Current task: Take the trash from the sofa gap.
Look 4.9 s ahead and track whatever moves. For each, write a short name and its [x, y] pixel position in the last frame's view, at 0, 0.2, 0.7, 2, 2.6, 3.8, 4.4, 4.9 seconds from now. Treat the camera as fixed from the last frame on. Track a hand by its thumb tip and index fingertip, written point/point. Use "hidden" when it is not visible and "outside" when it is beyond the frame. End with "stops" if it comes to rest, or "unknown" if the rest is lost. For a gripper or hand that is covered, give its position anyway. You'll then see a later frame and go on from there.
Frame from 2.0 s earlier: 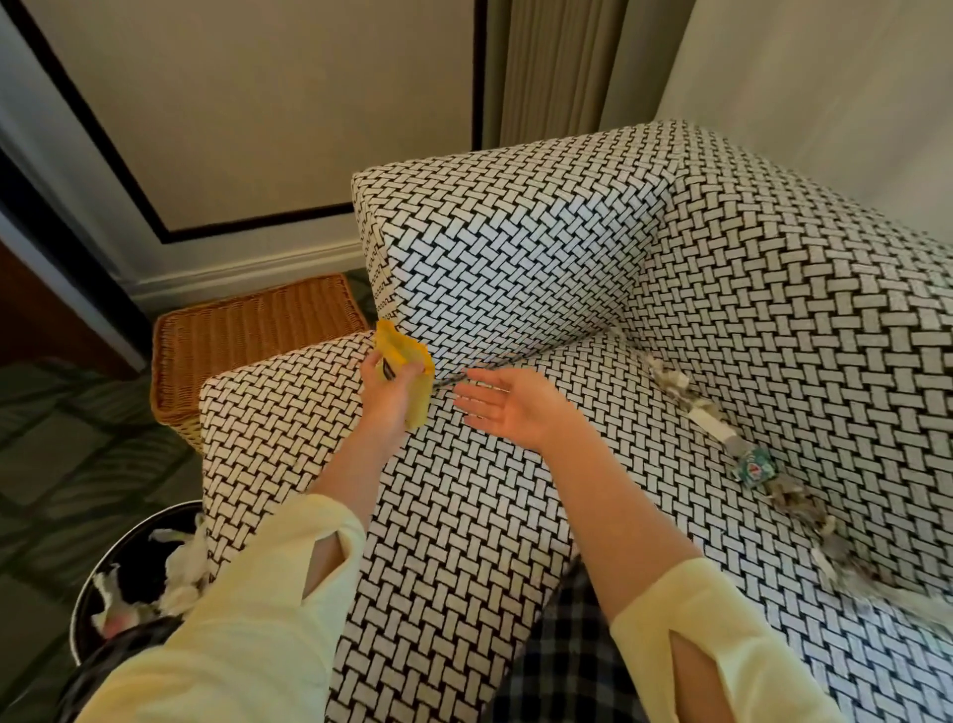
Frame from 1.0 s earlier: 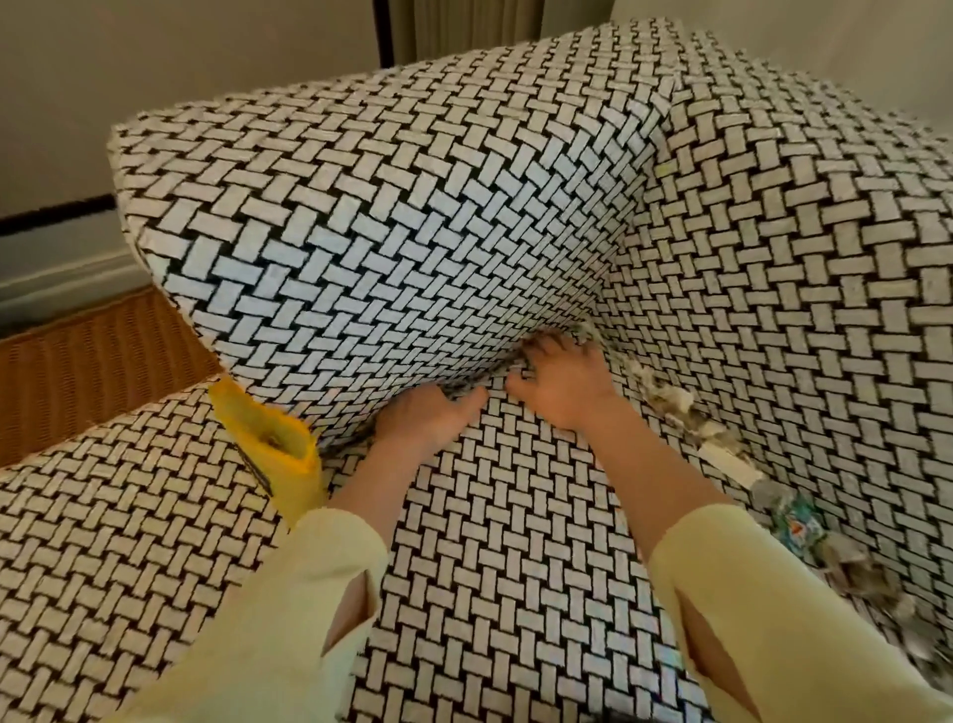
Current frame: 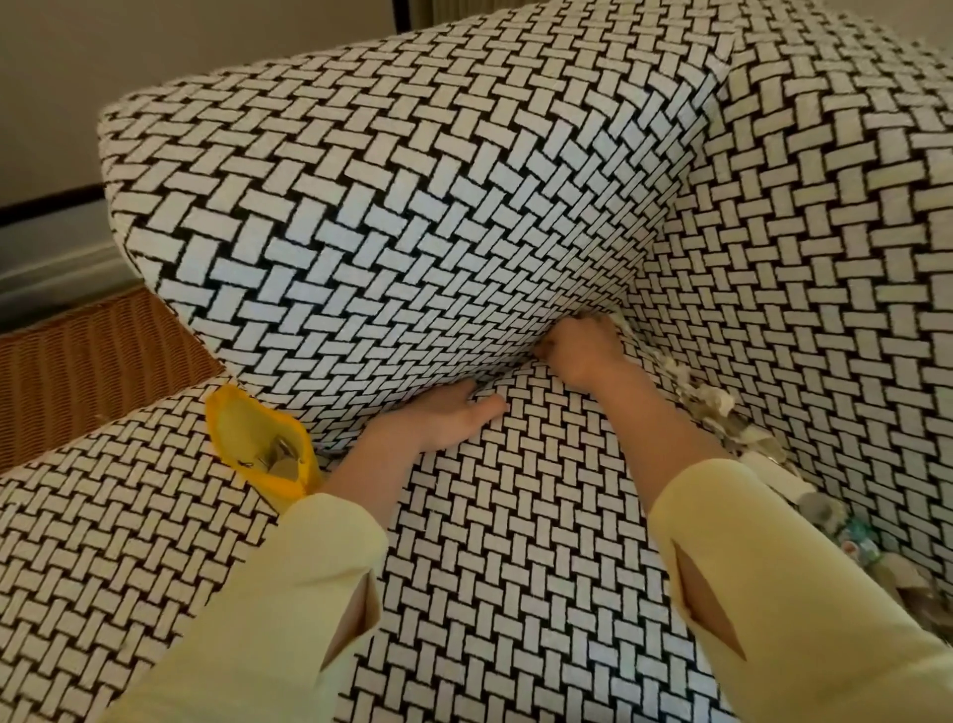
left hand: [506, 399]/[482, 378] [508, 399]/[486, 378] [512, 398]/[480, 374] [585, 360]/[581, 332] [583, 363]/[577, 325] [589, 362]/[579, 327] [580, 358]/[575, 325] [621, 360]/[599, 325]
right hand: [535, 345]/[549, 339] [545, 343]/[553, 346] [558, 344]/[544, 343] [617, 343]/[627, 351] [627, 330]/[622, 310] [641, 363]/[637, 338] [639, 348]/[634, 338] [640, 362]/[642, 354]

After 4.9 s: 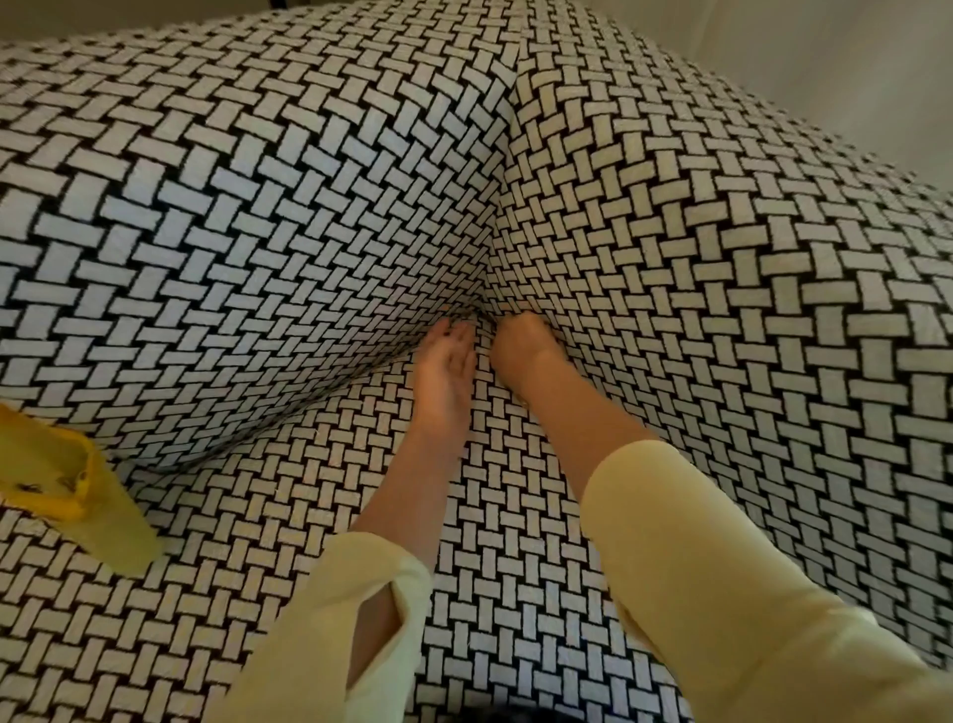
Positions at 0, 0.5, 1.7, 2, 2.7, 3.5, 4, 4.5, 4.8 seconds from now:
crumpled white tissue wad: hidden [510, 369] [480, 384] [494, 379] [466, 389] [473, 395] [463, 373] [474, 402] [479, 408]
left hand: [468, 352]/[454, 320] [441, 335]/[475, 325] [472, 364]/[473, 333] [502, 339]/[504, 341] [498, 360]/[477, 375] [486, 365]/[470, 371] unknown
right hand: [498, 354]/[504, 346] [515, 371]/[502, 367] [510, 403]/[502, 355] [510, 389]/[496, 385] [497, 423]/[525, 352] [474, 420]/[473, 394] [473, 364]/[470, 330] [513, 381]/[524, 358] [559, 427]/[568, 393]

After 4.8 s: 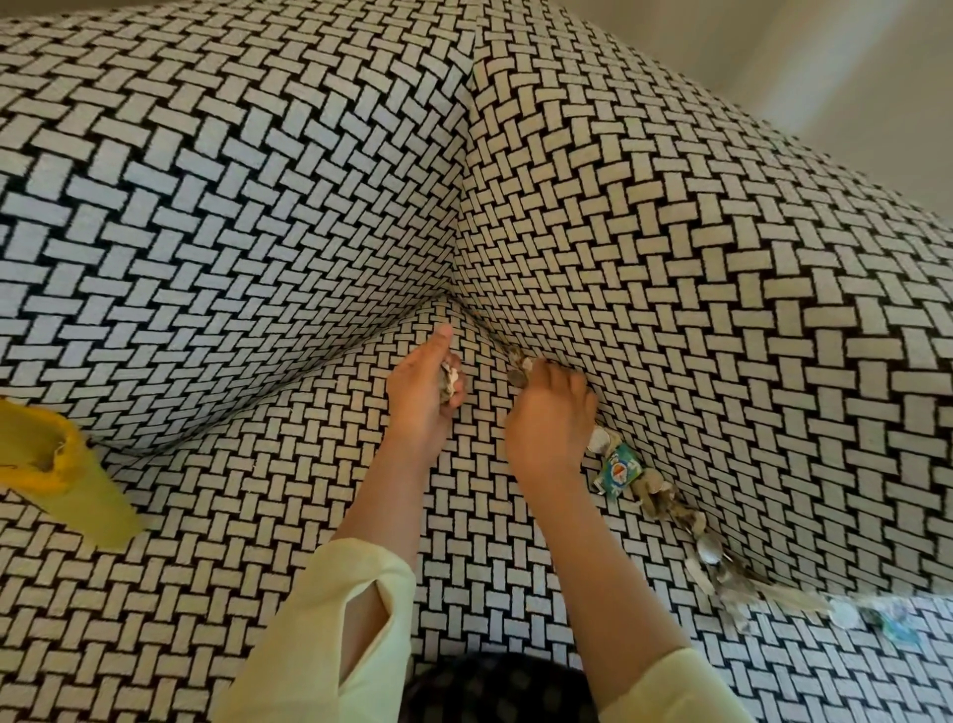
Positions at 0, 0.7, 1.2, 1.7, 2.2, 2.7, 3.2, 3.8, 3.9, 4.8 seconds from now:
crumpled white tissue wad: [448, 383] [449, 379] [450, 379] [445, 381] [436, 401] [430, 418] [427, 431] [419, 447] [418, 449] [409, 447]
silver coin: hidden hidden hidden hidden hidden [501, 427] [449, 438] stops
left hand: [452, 325]/[452, 360] [455, 328]/[454, 358] [454, 327]/[453, 357] [445, 330]/[451, 357] [434, 351]/[437, 377] [423, 364]/[432, 394] [427, 381]/[437, 401] [421, 392]/[426, 416] [421, 392]/[426, 416] [407, 386]/[414, 419]
right hand: [525, 401]/[534, 369] [517, 380]/[517, 354] [490, 420]/[491, 370] [562, 399]/[551, 390] [568, 398]/[559, 395] [488, 416]/[491, 382] [559, 427]/[549, 392] [549, 467]/[572, 410] [558, 476]/[574, 411] [520, 440]/[513, 386]

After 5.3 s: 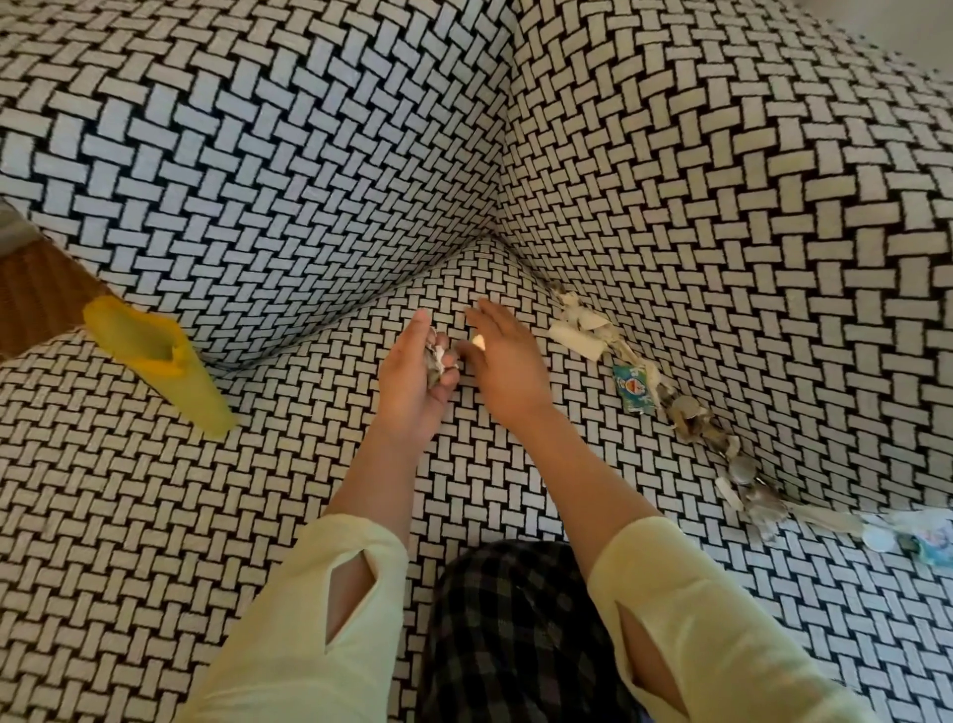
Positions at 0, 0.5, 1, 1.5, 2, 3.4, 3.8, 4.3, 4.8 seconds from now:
crumpled white tissue wad: [435, 362] [426, 376] [424, 364] [326, 391] [267, 425] [252, 447] [365, 389] [505, 379] [498, 376]
silver coin: [478, 343] [405, 336] [306, 327] [163, 313] [175, 319] hidden hidden hidden hidden
left hand: [425, 308]/[437, 334] [417, 320]/[428, 342] [412, 313]/[423, 337] [320, 347]/[324, 368] [256, 370]/[256, 408] [227, 392]/[243, 421] [354, 338]/[368, 366] [509, 324]/[509, 354] [503, 326]/[504, 353]
right hand: [467, 336]/[471, 299] [510, 305]/[481, 302] [502, 360]/[517, 335] [138, 297]/[102, 310] [140, 331]/[163, 313] [176, 315]/[163, 303] [385, 292]/[360, 280] [555, 351]/[528, 267] [553, 305]/[539, 266]

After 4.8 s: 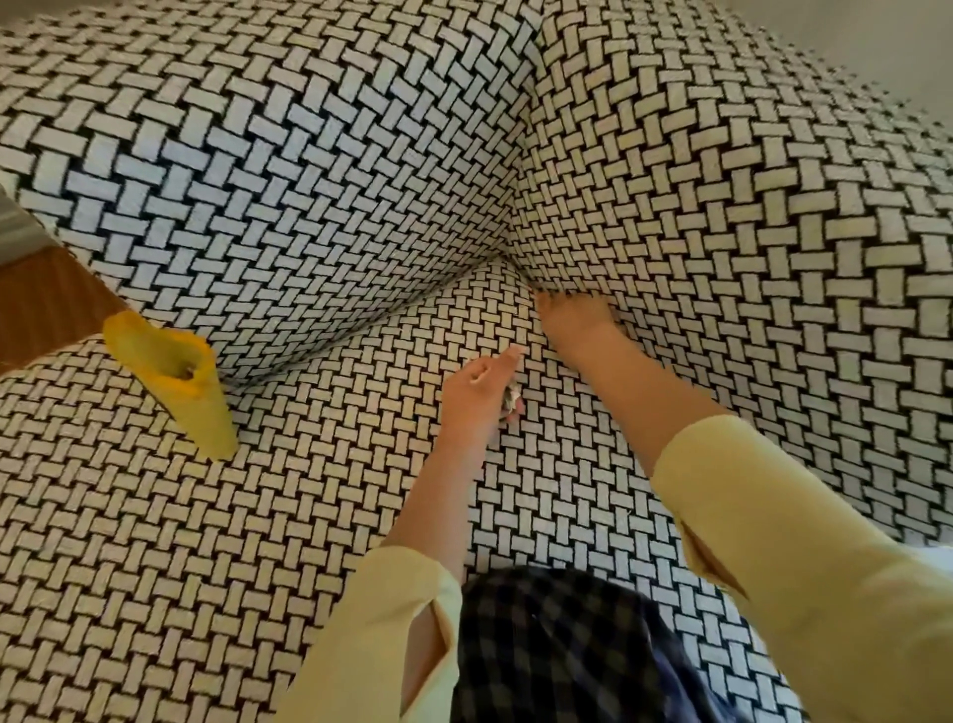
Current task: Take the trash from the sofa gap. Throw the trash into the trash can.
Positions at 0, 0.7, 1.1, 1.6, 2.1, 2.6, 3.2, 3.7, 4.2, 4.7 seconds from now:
crumpled white tissue wad: [511, 398] [511, 403] [501, 407] [436, 424] [190, 520] outside outside outside stops
cream paper strip and scraps: hidden [583, 307] [529, 365] [470, 403] [268, 479] outside outside outside outside hidden
left hand: [517, 348]/[518, 375] [515, 346]/[518, 374] [495, 355]/[502, 375] [422, 374]/[448, 375] [204, 433]/[240, 425] outside outside outside outside outside
right hand: [564, 327]/[550, 288] [568, 344]/[557, 318] [534, 370]/[509, 370] [447, 374]/[448, 363] [261, 424]/[247, 423] outside outside outside outside outside

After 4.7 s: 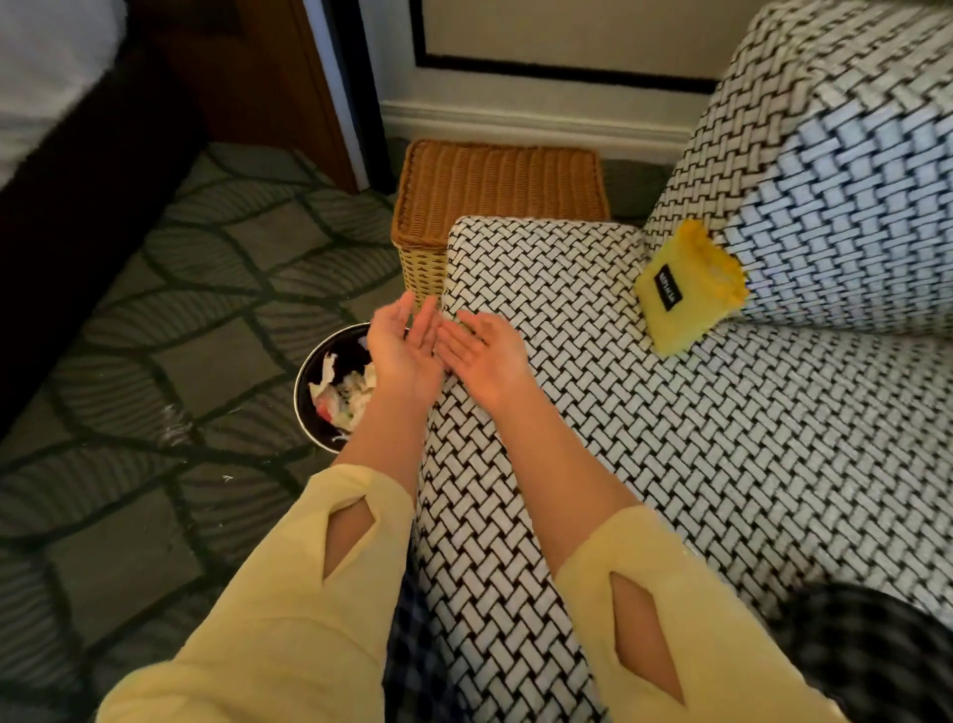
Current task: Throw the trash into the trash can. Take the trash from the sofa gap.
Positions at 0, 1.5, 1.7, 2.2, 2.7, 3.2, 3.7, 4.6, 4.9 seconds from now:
left hand: [408, 303]/[423, 289] outside outside outside outside outside outside outside outside
right hand: [473, 319]/[454, 318] outside outside outside outside outside outside outside outside

